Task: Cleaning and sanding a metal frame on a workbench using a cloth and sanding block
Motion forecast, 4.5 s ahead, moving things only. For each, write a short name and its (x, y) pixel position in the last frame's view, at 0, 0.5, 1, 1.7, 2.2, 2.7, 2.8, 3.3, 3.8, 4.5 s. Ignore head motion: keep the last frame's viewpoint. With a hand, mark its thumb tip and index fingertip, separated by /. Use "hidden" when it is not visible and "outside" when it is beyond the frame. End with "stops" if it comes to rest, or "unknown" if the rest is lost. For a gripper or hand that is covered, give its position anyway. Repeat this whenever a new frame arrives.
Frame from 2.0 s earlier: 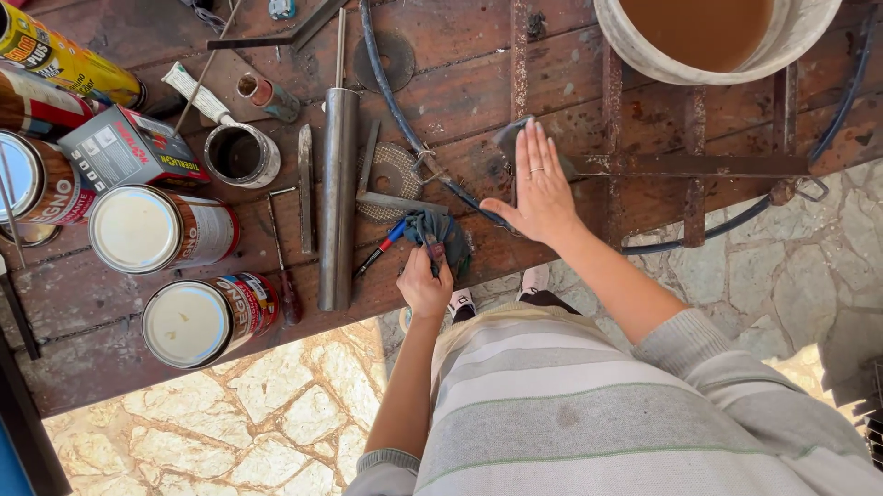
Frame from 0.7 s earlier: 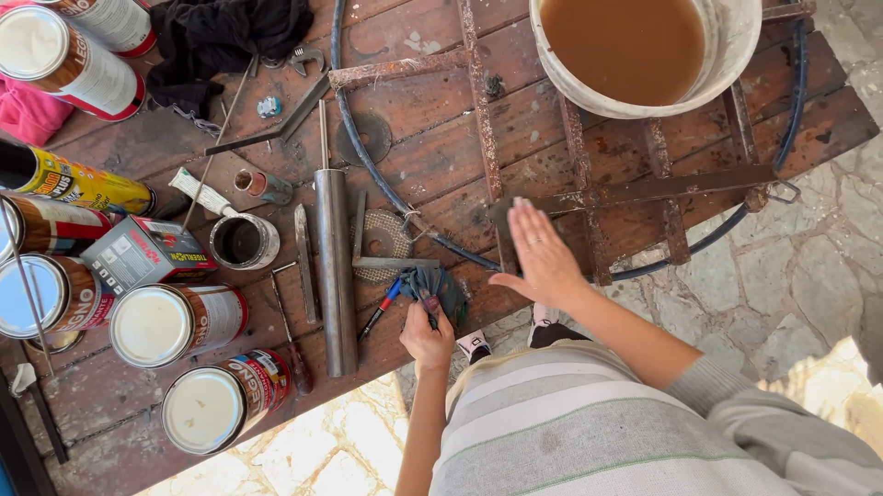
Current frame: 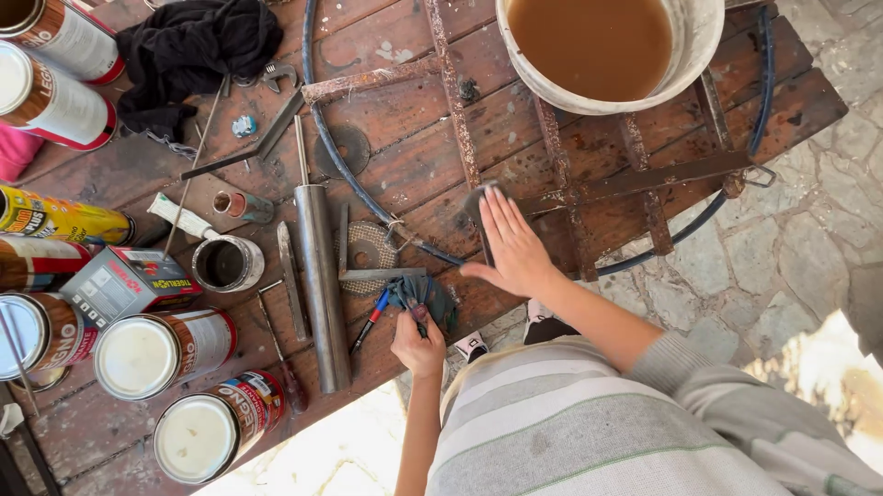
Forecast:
dark sandpaper piece: (491, 220) (534, 232) (484, 209) (518, 202) (517, 212) (553, 214) (526, 195) (484, 219) (528, 208) (522, 222)
right hand: (458, 277)/(482, 202) (484, 266)/(519, 201) (445, 256)/(475, 186) (463, 244)/(507, 182) (472, 245)/(520, 183) (493, 249)/(534, 189) (468, 225)/(517, 169) (436, 268)/(470, 195) (472, 248)/(514, 180) (475, 267)/(500, 198)

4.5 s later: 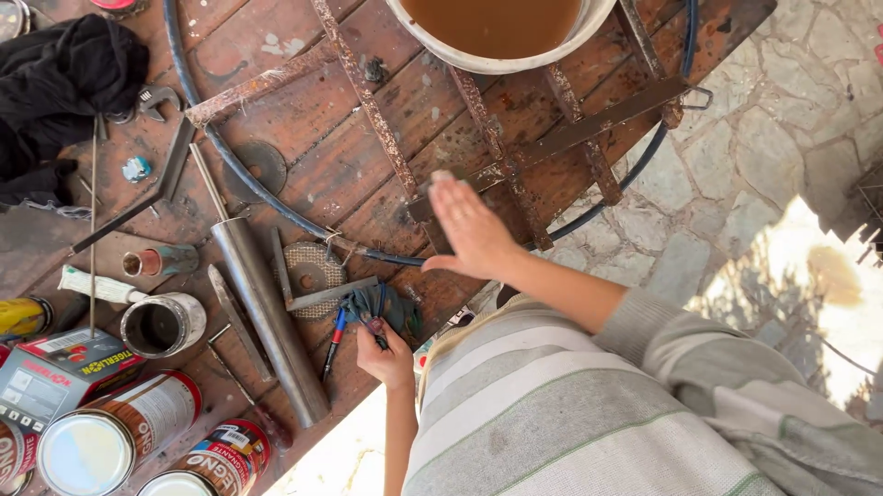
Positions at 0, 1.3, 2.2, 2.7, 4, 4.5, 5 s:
dark sandpaper piece: (458, 212) (583, 136) (561, 141) (614, 131) (645, 118) (689, 90) (665, 80)
left hand: (375, 320)/(383, 334) (371, 321)/(381, 327) (365, 318)/(373, 323) (365, 319)/(376, 328) (359, 322)/(368, 327) (357, 321)/(363, 324) (354, 323)/(359, 324)
right hand: (419, 272)/(430, 190) (521, 167)/(565, 105) (515, 190)/(536, 116) (559, 185)/(588, 115) (583, 158)/(623, 96) (623, 112)/(683, 59) (594, 103)/(649, 48)

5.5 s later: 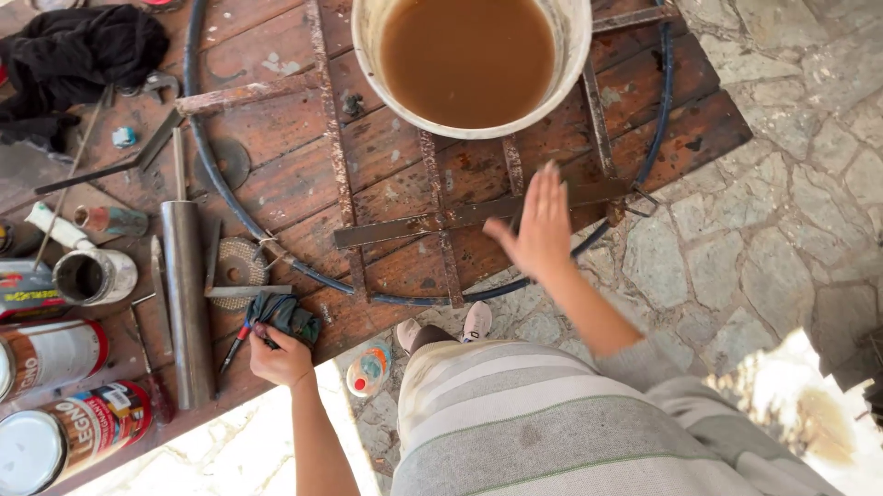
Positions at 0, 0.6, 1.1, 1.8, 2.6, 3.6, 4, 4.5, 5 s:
dark sandpaper piece: (542, 203) (604, 192) (562, 202) (507, 215) (547, 200) (556, 200) (554, 202) (541, 195) (610, 184)
left hand: (259, 323)/(266, 328) (260, 320)/(268, 324) (277, 324)/(278, 324) (285, 324)/(285, 326) (273, 323)/(277, 330) (257, 321)/(267, 329) (257, 325)/(259, 322) stops
right hand: (481, 225)/(537, 174) (545, 192)/(609, 161) (490, 186)/(550, 167) (457, 215)/(510, 180) (494, 194)/(551, 169) (484, 207)/(550, 173) (488, 205)/(549, 173) (472, 210)/(536, 161) (554, 177)/(610, 151)

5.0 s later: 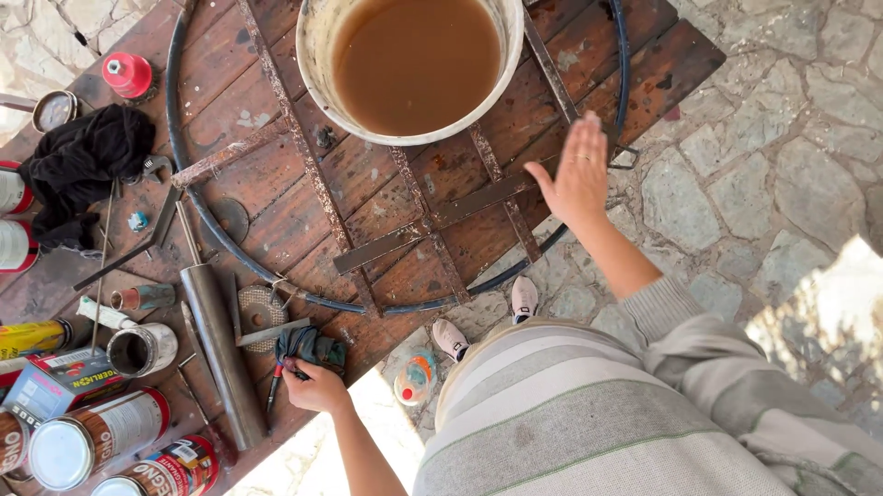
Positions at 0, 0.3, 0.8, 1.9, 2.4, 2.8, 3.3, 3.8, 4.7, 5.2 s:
dark sandpaper piece: (585, 152) (571, 157) (573, 171) (599, 143) (549, 177) (537, 172) (584, 156) (506, 200) (421, 222) (435, 218)
right hand: (527, 159)/(579, 119) (505, 173)/(557, 126) (508, 198)/(558, 147) (538, 147)/(594, 115) (490, 212)/(525, 157) (475, 205)/(514, 146) (525, 187)/(570, 137) (452, 266)/(466, 197) (405, 276)/(417, 205) (414, 277)/(436, 204)

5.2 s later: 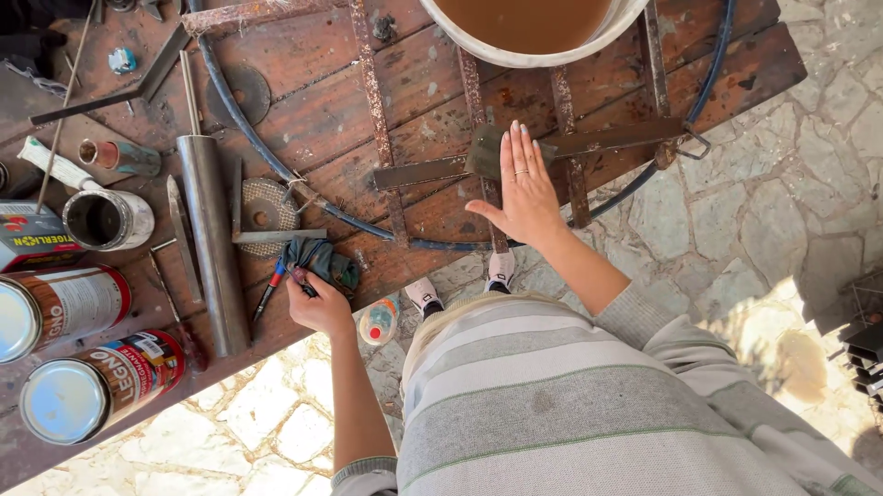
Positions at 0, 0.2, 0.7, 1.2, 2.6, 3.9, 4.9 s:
dark sandpaper piece: (502, 153) (636, 123) (624, 134) (513, 152) (539, 6) (521, 11) (482, 168)
right hand: (463, 211)/(504, 137) (587, 154)/(652, 108) (552, 149)/(616, 110) (454, 206)/(492, 140) outside outside (486, 199)/(477, 175)

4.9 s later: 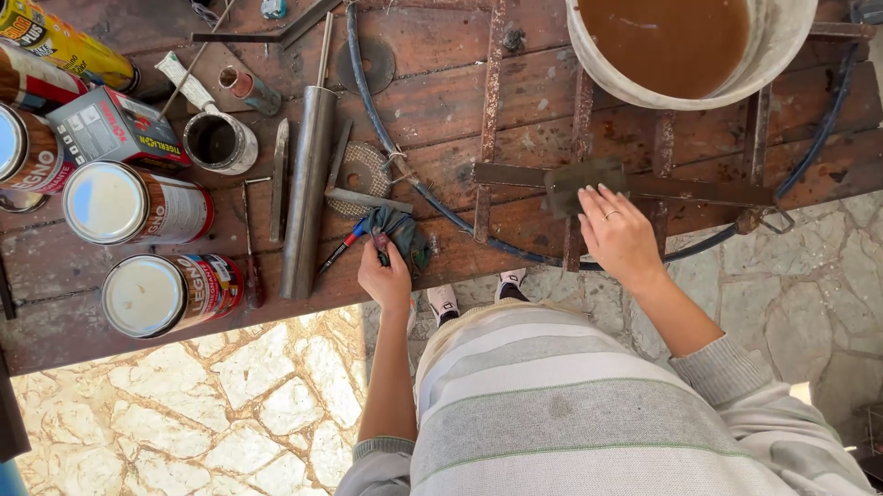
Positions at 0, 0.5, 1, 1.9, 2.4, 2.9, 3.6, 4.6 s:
dark sandpaper piece: (585, 186) (484, 164) (567, 160) (722, 194) (670, 181) (736, 191) (755, 184) (727, 21)
dark teal cloth: (399, 234) (401, 239) (401, 237) (401, 237) (397, 237) (398, 239) (393, 275) (527, 148)
left hand: (385, 242)/(386, 243) (387, 242)/(387, 242) (385, 242)/(388, 241) (384, 245)/(388, 243) (384, 241)/(385, 244) (380, 237)/(382, 240) (375, 280)/(368, 272) (554, 166)/(534, 163)
right hand: (579, 216)/(579, 191) (440, 234)/(467, 162) (489, 208)/(547, 156) (654, 194)/(719, 173) (604, 207)/(665, 166) (679, 200)/(743, 168) (770, 210)/(787, 168) (824, 248)/(877, 218)

